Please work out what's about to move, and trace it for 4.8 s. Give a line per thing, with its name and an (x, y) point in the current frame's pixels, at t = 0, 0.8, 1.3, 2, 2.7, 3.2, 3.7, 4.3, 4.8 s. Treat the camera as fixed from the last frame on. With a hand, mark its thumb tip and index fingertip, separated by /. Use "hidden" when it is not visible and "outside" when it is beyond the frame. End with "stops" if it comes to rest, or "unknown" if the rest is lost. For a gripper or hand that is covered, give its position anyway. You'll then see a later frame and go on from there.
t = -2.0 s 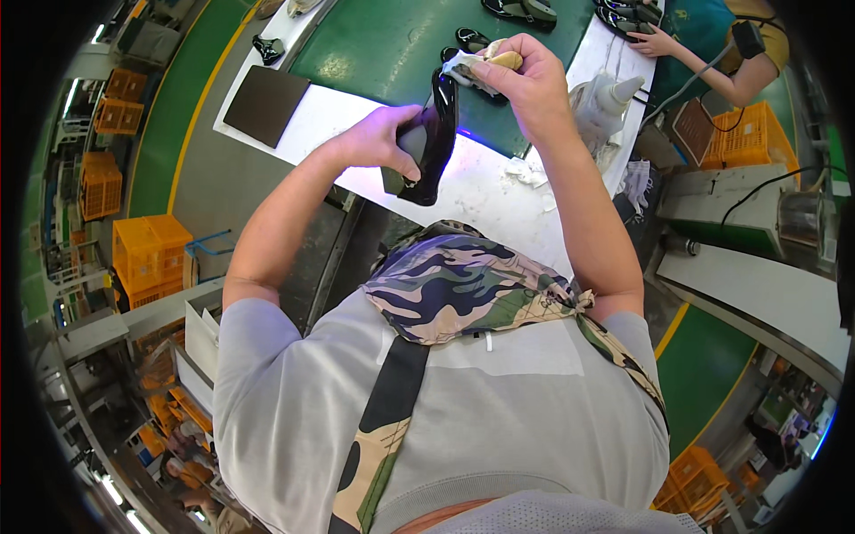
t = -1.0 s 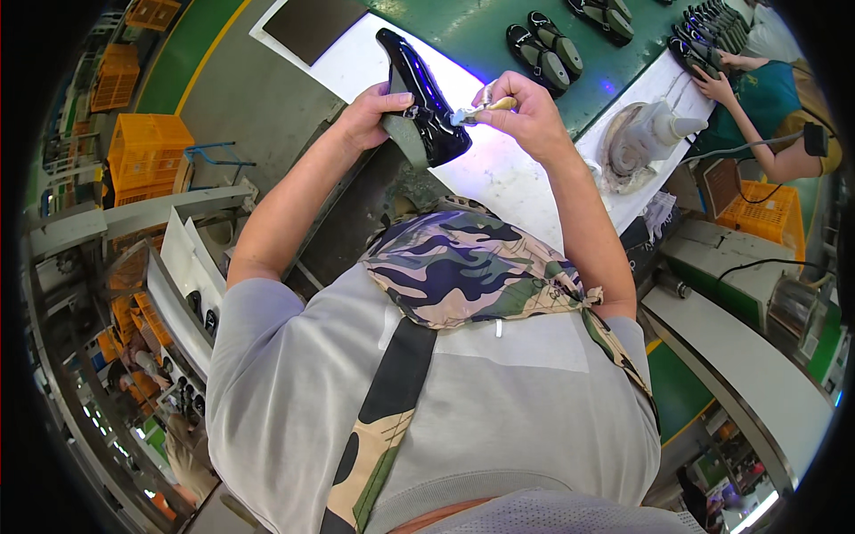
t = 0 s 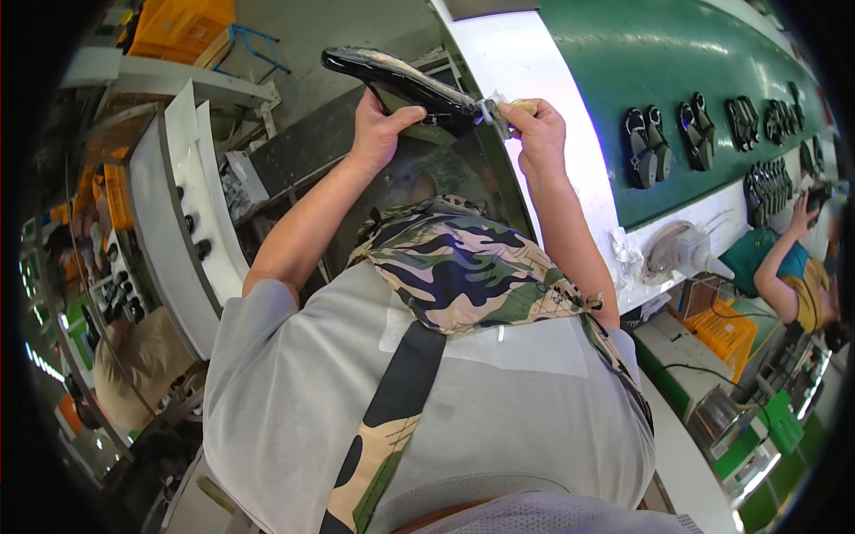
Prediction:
cloth-wrapped brush with wooden handle: (502, 115) (438, 104) (526, 133) (621, 260) (602, 243) (651, 147) (641, 103) (661, 97) (650, 99)
glossy black wedge shoe: (405, 93) (169, 196) (189, 265) stops
glossy black wedge shoe: (639, 147) (639, 147) (639, 147) (639, 147) (625, 92) (593, 51) (578, 68) (602, 97) (578, 118)
left hand: (420, 109)/(408, 82) (163, 195)/(167, 190) (181, 241)/(179, 248) (616, 141)/(589, 137) (607, 99)/(616, 104) (589, 79)/(604, 60) (589, 74)/(610, 62) (582, 119)/(606, 102) (554, 133)/(579, 126)
right hand: (504, 105)/(514, 103) (438, 92)/(447, 89) (532, 123)/(537, 129) (629, 262)/(628, 265) (612, 247)/(611, 252) (660, 149)/(662, 157) (647, 101)/(651, 109) (665, 95)/(671, 101) (652, 104)/(660, 109)

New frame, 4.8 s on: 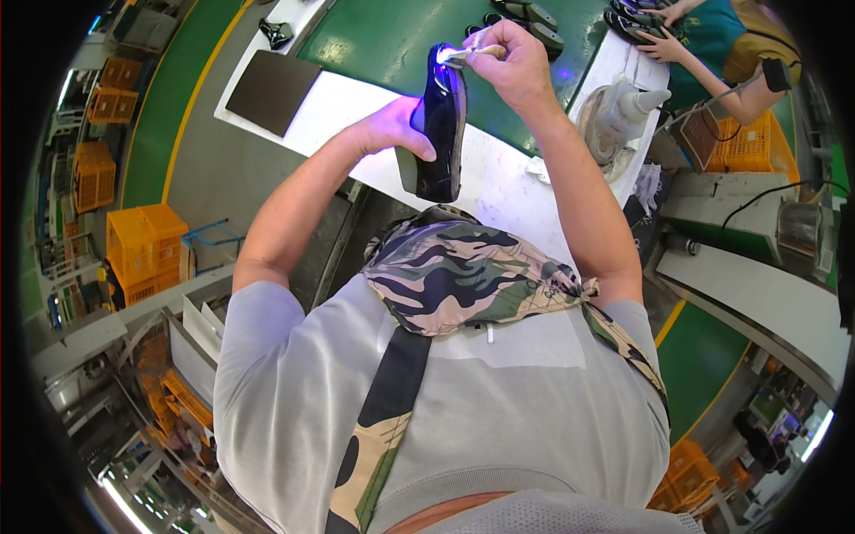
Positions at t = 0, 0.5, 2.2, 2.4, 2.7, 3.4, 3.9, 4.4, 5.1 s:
cloth-wrapped brush with wooden handle: (468, 55) (454, 135) (319, 200) (335, 190) (398, 153) (549, 242) (538, 149) (449, 64) (428, 63)
glossy black wedge shoe: (438, 125) (418, 144) (207, 395) (201, 406) stops
glossy black wedge shoe: (493, 52) (493, 52) (493, 52) (493, 52) (493, 52) (464, 78) (422, 36) (363, 103) (407, 126)
left hand: (429, 157)/(447, 127) (413, 147)/(423, 131) (202, 400)/(208, 400) (230, 408)/(226, 410) (234, 275)/(227, 278) (480, 65)/(470, 81) (417, 47)/(437, 38) (381, 101)/(386, 69) (400, 168)/(412, 125)
right hand: (473, 56)/(484, 53) (463, 133)/(469, 126) (312, 194)/(317, 185) (344, 174)/(348, 167) (402, 139)/(413, 139) (564, 235)/(566, 243) (546, 144)/(553, 151) (448, 62)/(463, 61) (427, 61)/(441, 54)

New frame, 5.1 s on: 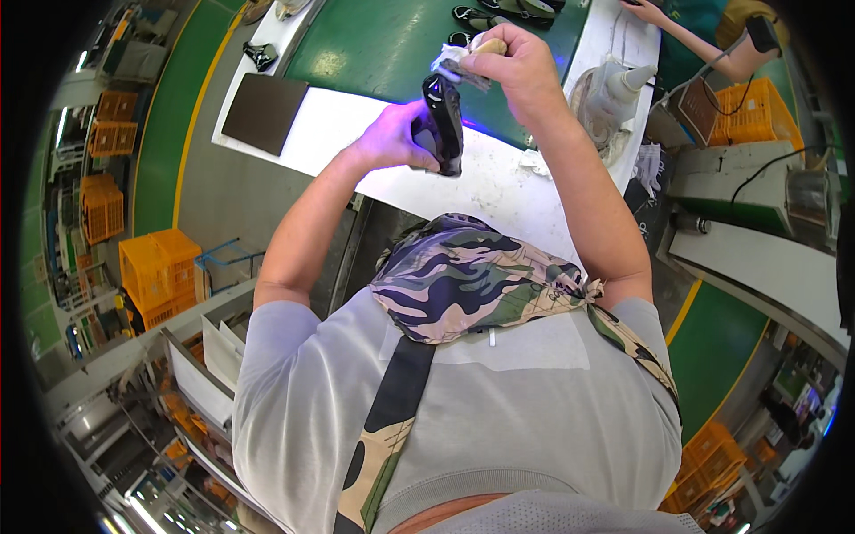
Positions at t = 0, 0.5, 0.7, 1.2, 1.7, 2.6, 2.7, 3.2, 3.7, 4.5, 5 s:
cloth-wrapped brush with wooden handle: (466, 63) (436, 95) (416, 126) (349, 174) (294, 209) (368, 169) (382, 167) (481, 140) (547, 215) (521, 91) (471, 75)
glossy black wedge shoe: (442, 124) (423, 187) (393, 193) (274, 230) (214, 300) (190, 417) (179, 439) stops
glossy black wedge shoe: (481, 20) (481, 20) (481, 20) (481, 20) (481, 20) (481, 20) (481, 20) (481, 20) (473, 68) (387, 50) (404, 102)
left hand: (435, 166)/(441, 122) (422, 188)/(431, 157) (393, 180)/(408, 159) (290, 208)/(301, 188) (259, 261)/(242, 252) (199, 418)/(186, 417) (193, 418)/(189, 417) (340, 128)/(343, 136) (495, 63)/(489, 74) (417, 90)/(425, 57) (423, 114)/(428, 74)
right hand: (466, 61)/(477, 54) (442, 97)/(450, 88) (420, 126)/(429, 117) (354, 175)/(360, 161) (289, 203)/(291, 195) (363, 159)/(369, 157) (383, 151)/(391, 150) (490, 130)/(499, 135) (561, 210)/(561, 215) (529, 83)/(536, 90) (472, 66)/(485, 68)

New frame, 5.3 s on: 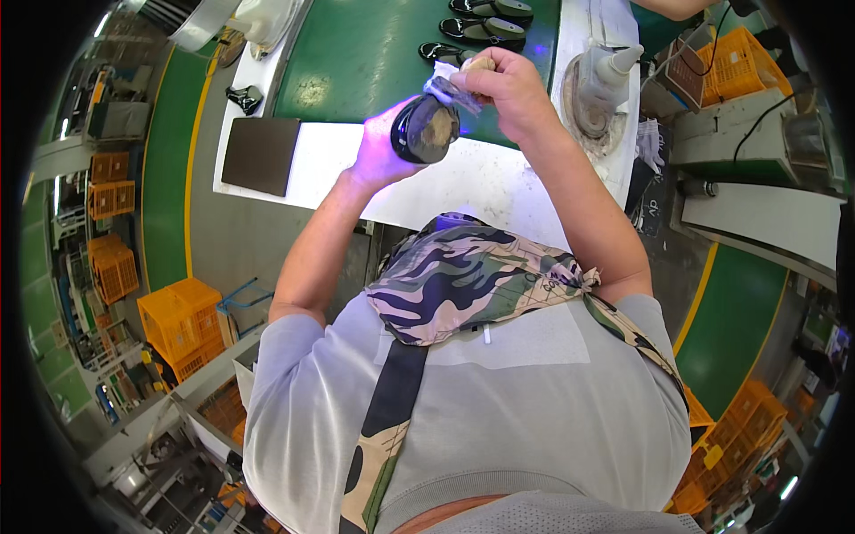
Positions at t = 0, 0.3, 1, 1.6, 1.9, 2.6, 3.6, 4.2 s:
cloth-wrapped brush with wooden handle: (456, 85) (449, 69) (447, 153) (430, 162) (358, 191) (327, 189) (484, 147) (608, 208)
glossy black wedge shoe: (425, 129) (437, 149) (420, 181) (344, 218) (276, 272) (167, 414) hidden hidden
glossy black wedge shoe: (448, 55) (448, 55) (448, 55) (448, 55) (448, 55) (448, 55) (448, 55) (455, 81)
left hand: (440, 148)/(435, 108) (434, 184)/(437, 141) (415, 185)/(423, 157) (357, 207)/(348, 185) (326, 237)/(307, 226) (154, 413)/(153, 412) (233, 236)/(230, 239) (463, 66)/(454, 81)
right hand: (458, 77)/(469, 73) (449, 66)/(462, 58) (455, 151)/(461, 142) (426, 158)/(435, 149) (353, 185)/(362, 175) (321, 180)/(324, 176) (484, 134)/(492, 137) (618, 201)/(621, 207)

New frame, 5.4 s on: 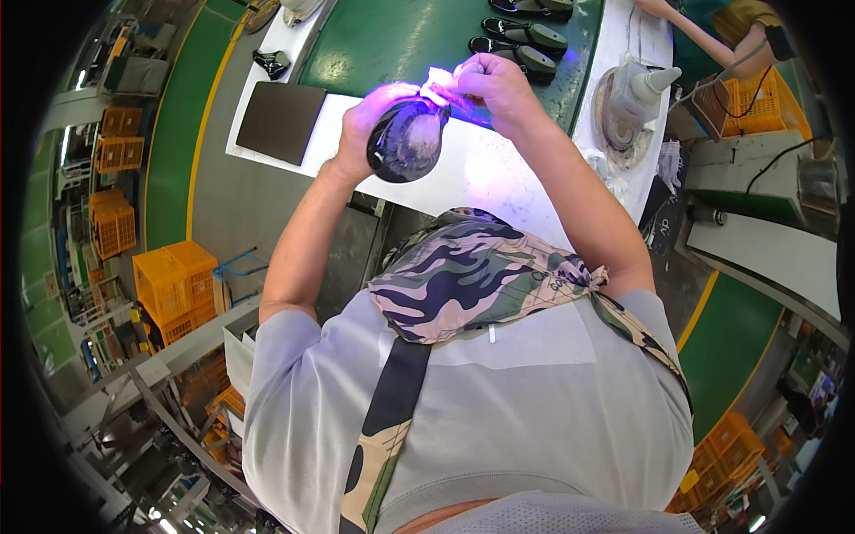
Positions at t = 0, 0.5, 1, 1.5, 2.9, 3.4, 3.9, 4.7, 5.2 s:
cloth-wrapped brush with wooden handle: (446, 88) (513, 54) (513, 91) (496, 155) (313, 273) (324, 281) (359, 230) (612, 198) (606, 212)
glossy black wedge shoe: (407, 138) (477, 123) (487, 150) (421, 174) (245, 441) (319, 510) (333, 476) stops
glossy black wedge shoe: (516, 57) (516, 57) (516, 57) (516, 57) (516, 57) (516, 57) (516, 57) (516, 57) (502, 75)
left hand: (418, 129)/(412, 95) (468, 170)/(475, 126) (479, 162)/(487, 135) (403, 167)/(409, 150) (253, 410)/(254, 406) (323, 489)/(328, 489) (277, 386)/(273, 392) (513, 88)/(501, 108) (520, 77)/(510, 78)
right hand: (452, 81)/(463, 75) (515, 53)/(526, 46) (516, 92)/(531, 87) (496, 155)/(508, 144) (303, 265)/(305, 260) (316, 269)/(318, 264) (355, 217)/(363, 217) (623, 197)/(624, 195) (617, 209)/(620, 210)

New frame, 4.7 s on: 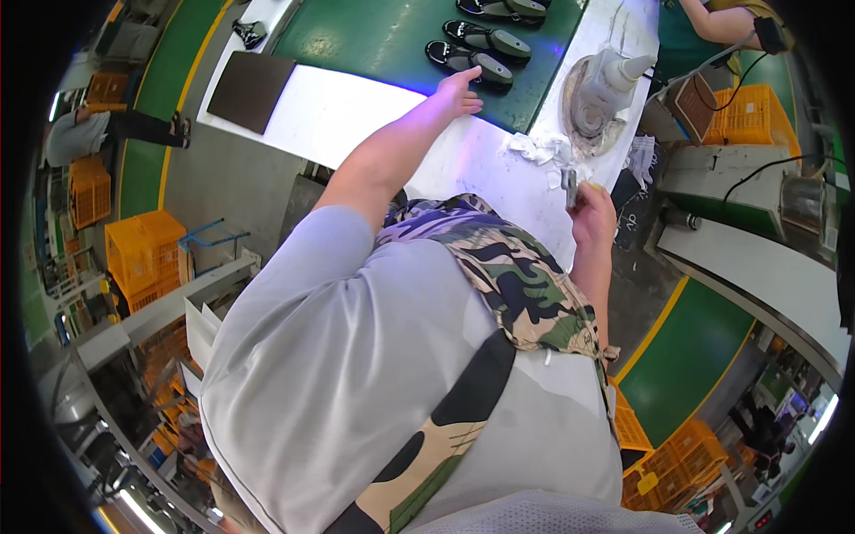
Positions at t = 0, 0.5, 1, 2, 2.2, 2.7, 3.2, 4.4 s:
cloth-wrapped brush with wooden handle: (572, 186) (563, 198) (556, 142) (460, 69) (426, 62) (347, 124) (292, 210) (241, 250)
glossy black wedge shoe: (470, 64) (468, 61) (453, 49) (425, 112) (416, 129) (363, 189) (269, 228) (218, 304)
left hand: (481, 69)/(469, 89) (491, 60)/(482, 61) (443, 74)/(456, 60) (437, 136)/(434, 100) (423, 171)/(418, 131) (369, 216)/(374, 178) (275, 238)/(281, 208) (236, 290)/(224, 288)
right hand: (583, 185)/(585, 184) (576, 197)/(578, 198) (567, 138)/(569, 138) (460, 66)/(472, 59) (427, 64)/(439, 49) (355, 122)/(361, 112) (299, 206)/(298, 199) (238, 251)/(239, 243)

